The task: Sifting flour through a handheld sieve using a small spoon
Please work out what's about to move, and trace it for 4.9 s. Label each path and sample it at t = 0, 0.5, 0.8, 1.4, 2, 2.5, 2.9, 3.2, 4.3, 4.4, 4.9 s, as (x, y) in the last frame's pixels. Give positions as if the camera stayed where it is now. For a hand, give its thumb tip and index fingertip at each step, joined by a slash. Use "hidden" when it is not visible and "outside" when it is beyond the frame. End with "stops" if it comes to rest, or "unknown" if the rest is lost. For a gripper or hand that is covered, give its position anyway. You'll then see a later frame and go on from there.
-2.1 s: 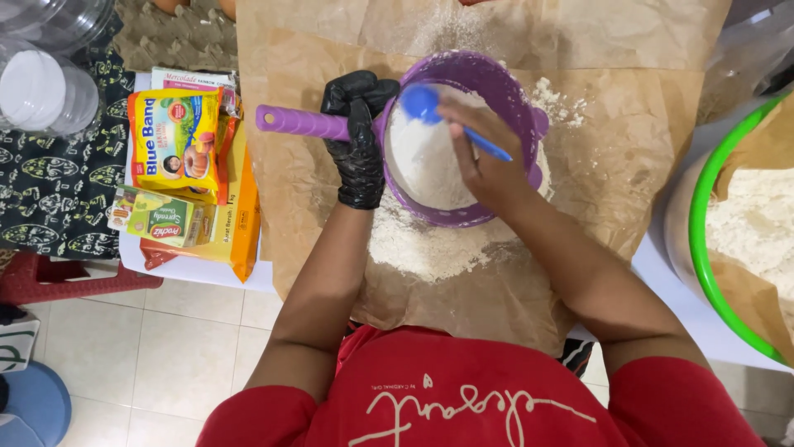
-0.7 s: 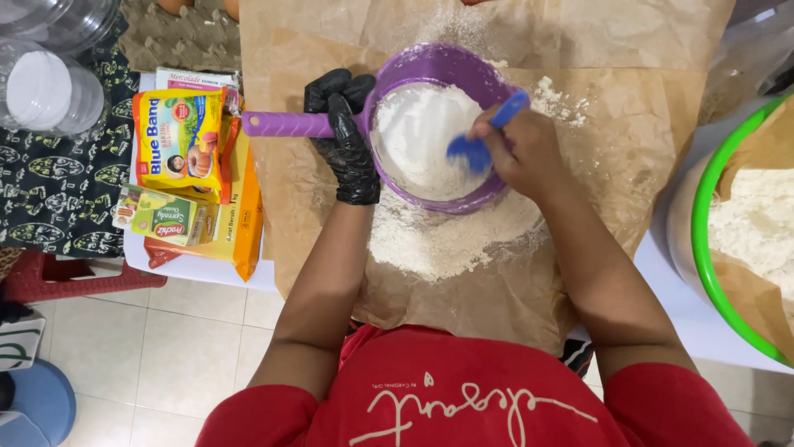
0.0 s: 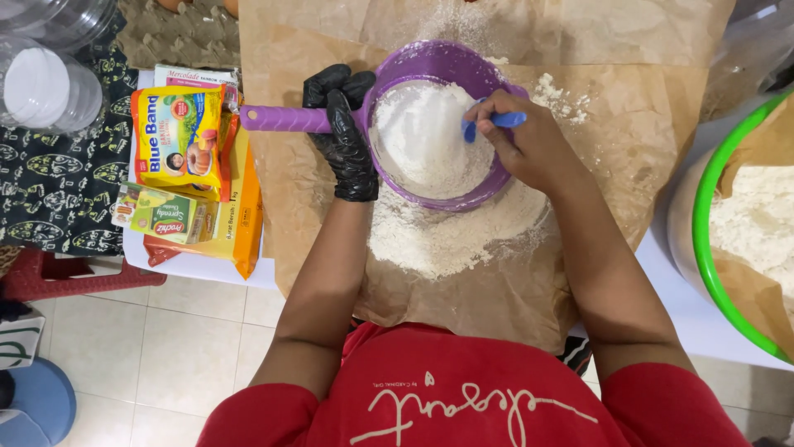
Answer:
purple plastic sieve: (439, 125) (436, 125) (442, 126) (447, 126) stops
blue measuring spoon: (489, 123) (464, 145) (456, 148) (465, 131) (485, 99) (454, 140) (445, 134) (473, 120) (480, 121) (469, 132) (476, 130)
left hand: (336, 91)/(343, 78) (336, 92)/(341, 79) (345, 89)/(345, 74) (360, 81)/(350, 62) (344, 94)/(343, 69) (326, 116)/(324, 96) (318, 127)/(316, 108) (316, 134)/(313, 117) (318, 138)/(313, 122) (320, 139)/(315, 123) (325, 139)/(318, 125)
right hand: (478, 122)/(480, 124) (456, 146)/(468, 157) (447, 140)/(451, 156) (461, 137)/(449, 125) (491, 85)/(472, 95) (451, 129)/(445, 138) (444, 129)/(436, 135) (465, 119)/(459, 132) (477, 118)/(472, 125) (467, 124)/(463, 131) (472, 127)/(467, 131)

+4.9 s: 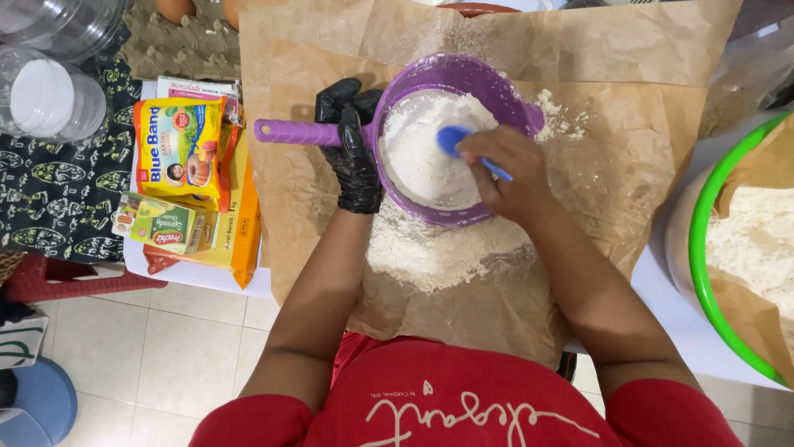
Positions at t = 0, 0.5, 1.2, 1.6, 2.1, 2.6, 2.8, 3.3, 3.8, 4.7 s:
blue measuring spoon: (471, 153) (474, 141) (469, 142) (479, 134) (477, 158) (462, 177) (477, 155) (479, 150) (468, 153) (458, 148)
left hand: (323, 155)/(317, 140) (324, 156)/(317, 142) (324, 153)/(315, 140) (321, 154)/(312, 141) (321, 153)/(311, 141) (350, 106)/(336, 93) (350, 100)/(335, 88) (353, 95)/(336, 84) (356, 98)/(336, 83) (355, 111)/(344, 83)
right hand: (467, 150)/(462, 153) (474, 136)/(466, 147) (467, 137)/(465, 147) (472, 129)/(467, 138) (462, 161)/(460, 168) (454, 173)/(453, 180) (466, 154)/(461, 164) (472, 146)/(470, 152) (468, 144)/(453, 142) (456, 147)/(443, 145)

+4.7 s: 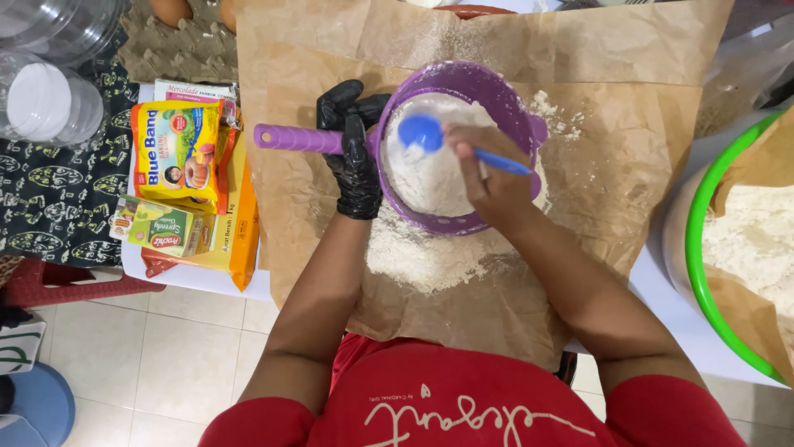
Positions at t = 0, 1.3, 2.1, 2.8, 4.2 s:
blue measuring spoon: (457, 145) (448, 160) (481, 131) (439, 150) (440, 182)
right hand: (455, 145)/(442, 142) (444, 154)/(436, 164) (487, 121)/(475, 134) (441, 146)/(436, 152) (437, 172)/(434, 180)

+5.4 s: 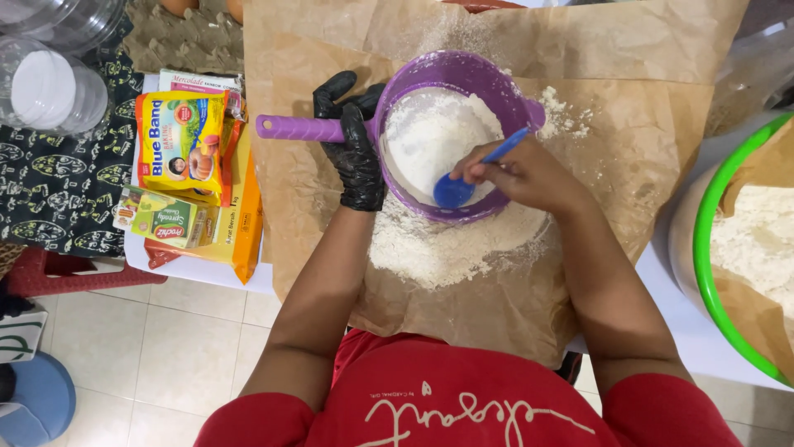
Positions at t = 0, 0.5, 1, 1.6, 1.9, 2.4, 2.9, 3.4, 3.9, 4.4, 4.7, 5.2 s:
blue measuring spoon: (476, 168) (465, 169) (465, 163) (446, 161) (444, 173) (463, 152) (479, 150) (497, 142) (507, 147) (479, 165) (502, 118) (477, 126)
right hand: (468, 163)/(464, 178) (459, 170)/(456, 176) (456, 164)/(450, 169) (444, 158)/(437, 160) (440, 165)/(437, 169) (457, 151)/(455, 155) (469, 149)/(466, 157) (480, 140)/(478, 151) (485, 141)/(486, 157) (468, 154)/(465, 165) (504, 115)/(493, 119) (474, 130)/(462, 124)

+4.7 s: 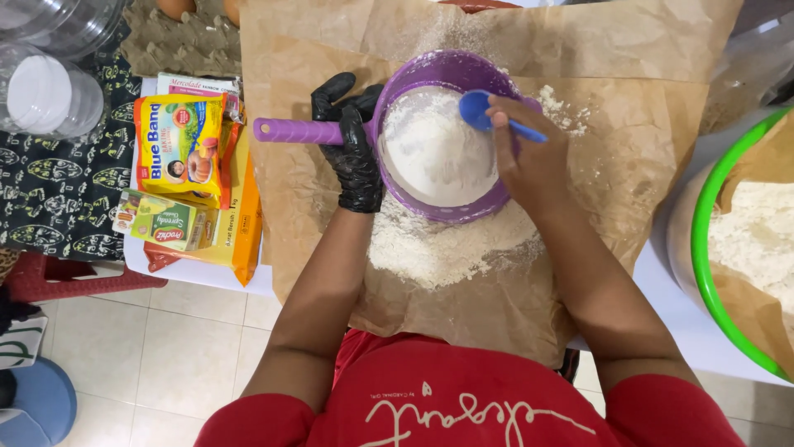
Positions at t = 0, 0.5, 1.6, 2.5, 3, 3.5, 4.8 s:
blue measuring spoon: (498, 119) (473, 127) (496, 110) (454, 164) (470, 138) (447, 145) (447, 139)
right hand: (500, 116)/(489, 120) (471, 131)/(458, 126) (490, 117)/(478, 102) (447, 164)/(441, 167) (468, 133)/(458, 144) (449, 136)/(442, 146) (448, 132)/(441, 142)

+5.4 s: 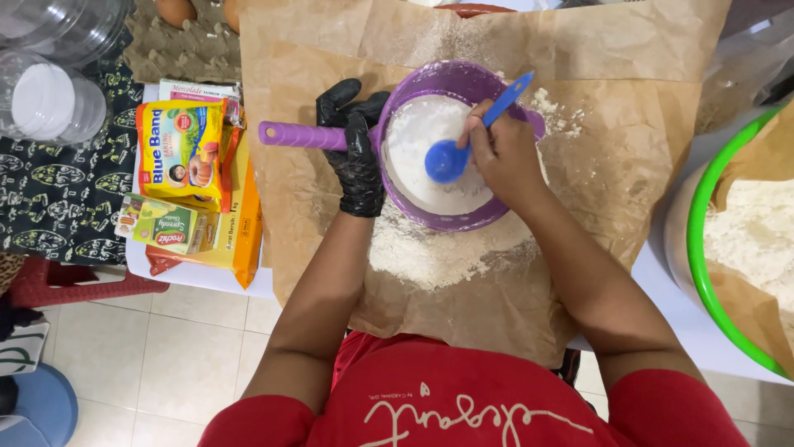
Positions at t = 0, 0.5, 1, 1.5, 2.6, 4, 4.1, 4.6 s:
blue measuring spoon: (474, 132) (498, 117) (459, 159) (481, 145) (480, 138) (453, 164) (444, 170) (456, 160)
right hand: (475, 116)/(467, 130) (496, 107)/(488, 114) (450, 155)/(445, 160) (478, 133)/(481, 142) (478, 127)/(469, 141) (438, 156)/(435, 161) (437, 162)/(432, 166) (450, 156)/(448, 162)

